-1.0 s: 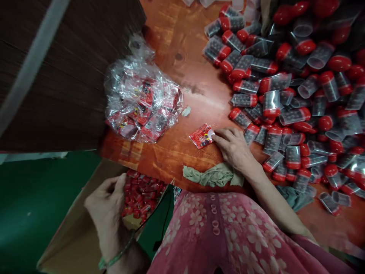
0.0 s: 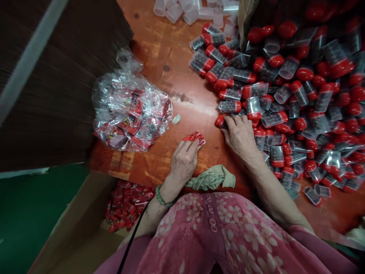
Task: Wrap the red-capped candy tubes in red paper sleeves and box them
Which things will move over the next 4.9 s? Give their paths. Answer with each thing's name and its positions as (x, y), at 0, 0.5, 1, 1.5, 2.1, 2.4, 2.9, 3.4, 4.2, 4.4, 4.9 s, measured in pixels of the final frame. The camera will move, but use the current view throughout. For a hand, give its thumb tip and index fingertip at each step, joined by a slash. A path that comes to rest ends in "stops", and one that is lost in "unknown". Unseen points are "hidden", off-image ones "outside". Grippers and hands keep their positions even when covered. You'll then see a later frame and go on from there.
red-capped candy tube: (224, 122) (226, 133) (221, 156) (218, 167) (217, 167) (216, 166) (216, 158) (211, 147) (201, 146) stops
red paper sleeve: (194, 139) (195, 141) (203, 156) (206, 168) (207, 169) (205, 168) (200, 161) (194, 141) (187, 133) (182, 130) (184, 135)
left hand: (201, 147)/(202, 142) (197, 146)/(199, 147) (208, 161)/(204, 161) (211, 169)/(207, 171) (210, 171)/(208, 172) (210, 172)/(209, 169) (204, 173)/(209, 159) (202, 144)/(206, 141) (197, 140)/(202, 139) (193, 137)/(199, 136) (193, 139)/(200, 138)
right hand: (223, 128)/(224, 117) (227, 138)/(221, 131) (227, 162)/(216, 154) (223, 170)/(216, 169) unknown

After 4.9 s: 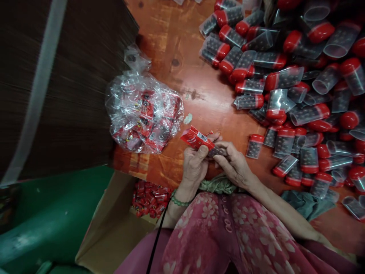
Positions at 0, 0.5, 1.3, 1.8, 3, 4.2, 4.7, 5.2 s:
red-capped candy tube: (214, 149) (212, 156) (130, 214) hidden hidden hidden hidden hidden
red paper sleeve: (197, 139) (205, 153) (132, 213) hidden hidden hidden hidden hidden
red-capped candy tube: (255, 146) (255, 146) (255, 146) (255, 146) (245, 147) (238, 167) (233, 168) (228, 171)
red paper sleeve: hidden hidden (206, 148) (206, 146) (206, 144) (220, 166) (220, 168) (218, 173)
left hand: (207, 145)/(215, 141) (215, 161)/(222, 165) (146, 203)/(155, 187) unknown
right hand: (215, 157)/(212, 149) (215, 162)/(222, 160) (193, 194)/(197, 180) (221, 152)/(214, 148) (244, 154)/(242, 146) (247, 172)/(238, 171) (246, 176)/(241, 178) (234, 174)/(228, 173)

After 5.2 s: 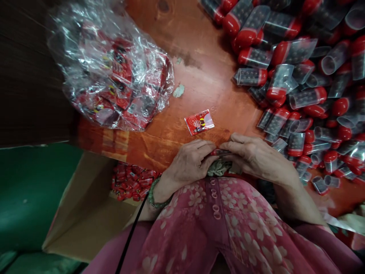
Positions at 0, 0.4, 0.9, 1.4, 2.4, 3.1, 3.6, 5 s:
red-capped candy tube: (222, 152) (224, 152) (218, 145) (211, 137) (210, 126) (211, 122) (210, 123) (95, 219)
red paper sleeve: (213, 153) (212, 153) (198, 141) (192, 123) (183, 112) (194, 105) (197, 113) hidden
light green rag: (220, 167) (220, 167) (220, 167) (220, 167) (220, 167) (220, 167) (220, 167) (207, 165)
left hand: (218, 156)/(219, 152) (217, 152)/(220, 153) (204, 155)/(200, 125) (194, 129)/(205, 126) (204, 120)/(208, 114) (207, 120)/(215, 134) (210, 120)/(217, 119) (137, 194)/(141, 168)
right hand: (228, 155)/(221, 154) (225, 156)/(219, 154) (218, 151)/(214, 147) (209, 143)/(208, 139) (205, 132)/(204, 128) (208, 127)/(207, 127) (212, 132)/(210, 126) (223, 172)/(214, 161)

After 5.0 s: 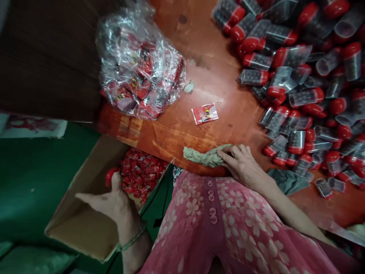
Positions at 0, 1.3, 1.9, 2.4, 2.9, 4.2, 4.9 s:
red-capped candy tube: hidden hidden (324, 170) (312, 150) (228, 135) (228, 109) (224, 136)
red paper sleeve: (205, 113) (205, 113) (205, 113) (212, 110) (210, 108) (204, 112) (208, 136)
light green rag: (210, 156) (260, 152) (226, 150) stops
dark teal rag: (288, 180) (277, 177) (292, 179) stops
left hand: (147, 165)/(151, 148) (238, 158)/(233, 156) (227, 132)/(222, 135) (214, 119)/(215, 112) (216, 117)/(214, 114) (208, 118)/(208, 118) (215, 139)/(213, 137)
right hand: (224, 164)/(217, 153) (272, 173)/(266, 176) (308, 169)/(320, 164) (272, 153)/(274, 142) (219, 141)/(221, 135) (226, 115)/(223, 107) (225, 142)/(218, 134)

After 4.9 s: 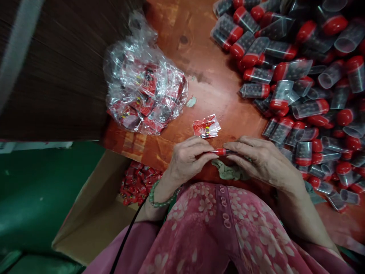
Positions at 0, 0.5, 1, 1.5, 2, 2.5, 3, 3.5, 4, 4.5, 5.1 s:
red-capped candy tube: (228, 152) (228, 157) (228, 154) (226, 146) (216, 141) (218, 137) (219, 132) (218, 134) (212, 136) (210, 134) (207, 134)
red paper sleeve: (212, 152) (210, 156) (211, 154) (207, 142) (200, 124) (200, 122) (204, 117) (202, 122) (197, 123) (197, 121) (197, 126)
left hand: (219, 156)/(217, 153) (221, 159)/(220, 155) (223, 156)/(222, 156) (203, 152)/(211, 135) (212, 136)/(213, 136) (211, 131)/(215, 133) (216, 131)/(219, 131) (213, 132)/(218, 129) (206, 124)/(214, 125) (198, 128)/(211, 130) (203, 126)/(214, 123)
right hand: (229, 159)/(222, 149) (227, 161)/(222, 159) (226, 159)/(222, 159) (227, 151)/(220, 141) (221, 150)/(216, 137) (217, 147)/(218, 137) (218, 142)/(218, 136) (219, 142)/(214, 135) (215, 145)/(221, 139) (214, 143)/(218, 139) (210, 140)/(215, 139)

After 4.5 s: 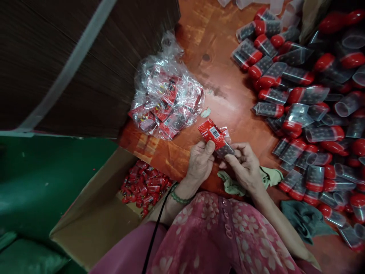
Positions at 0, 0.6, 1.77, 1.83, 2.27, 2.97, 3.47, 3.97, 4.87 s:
red-capped candy tube: (222, 147) (219, 146) (217, 147) (217, 148) (206, 157) hidden hidden hidden hidden
red paper sleeve: (212, 134) (210, 137) (214, 144) (214, 146) (208, 157) hidden hidden hidden hidden
red-capped candy tube: (269, 110) (269, 110) (269, 110) (269, 110) (269, 110) (269, 110) (269, 107) (271, 109) (241, 156)
red paper sleeve: hidden hidden hidden hidden (215, 138) (215, 138) (221, 133) (218, 136) (220, 156)
left hand: (214, 141)/(224, 143) (217, 139)/(226, 137) (222, 152)/(225, 156) (221, 154)/(225, 157) (215, 165)/(218, 160) (195, 162)/(195, 148) (216, 145)/(220, 144) (218, 145)/(220, 148) (225, 159)/(222, 159)
right hand: (225, 156)/(229, 152) (222, 153)/(225, 151) (219, 160)/(230, 153) (219, 161)/(230, 154) (209, 177)/(221, 164) (225, 145)/(220, 140) (258, 121)/(252, 113) (266, 113)/(264, 104) (249, 162)/(243, 151)

